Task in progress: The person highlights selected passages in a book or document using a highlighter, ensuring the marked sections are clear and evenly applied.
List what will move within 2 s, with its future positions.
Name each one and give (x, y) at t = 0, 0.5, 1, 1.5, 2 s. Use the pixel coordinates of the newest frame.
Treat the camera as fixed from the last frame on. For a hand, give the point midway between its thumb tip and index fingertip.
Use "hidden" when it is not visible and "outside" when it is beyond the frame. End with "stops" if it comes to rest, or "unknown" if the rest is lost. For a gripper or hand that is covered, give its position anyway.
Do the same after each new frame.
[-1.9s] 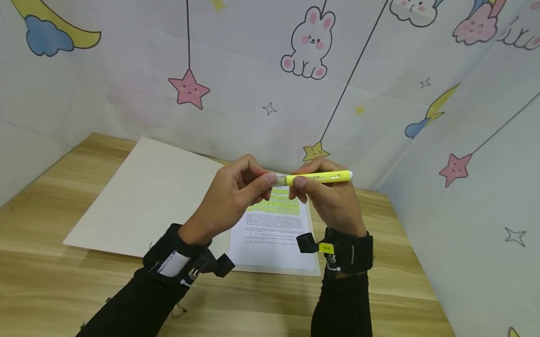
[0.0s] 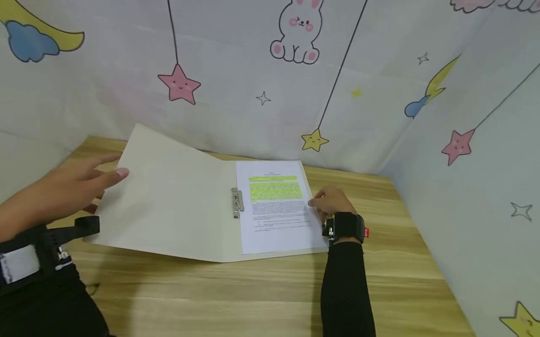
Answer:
white folder with clipped document: (219, 206) (251, 211) (259, 203) (257, 209) (257, 209)
left hand: (124, 163) (184, 146) (240, 196) (240, 209) (238, 213)
right hand: (309, 201) (307, 209) (305, 207) (300, 206) (298, 207)

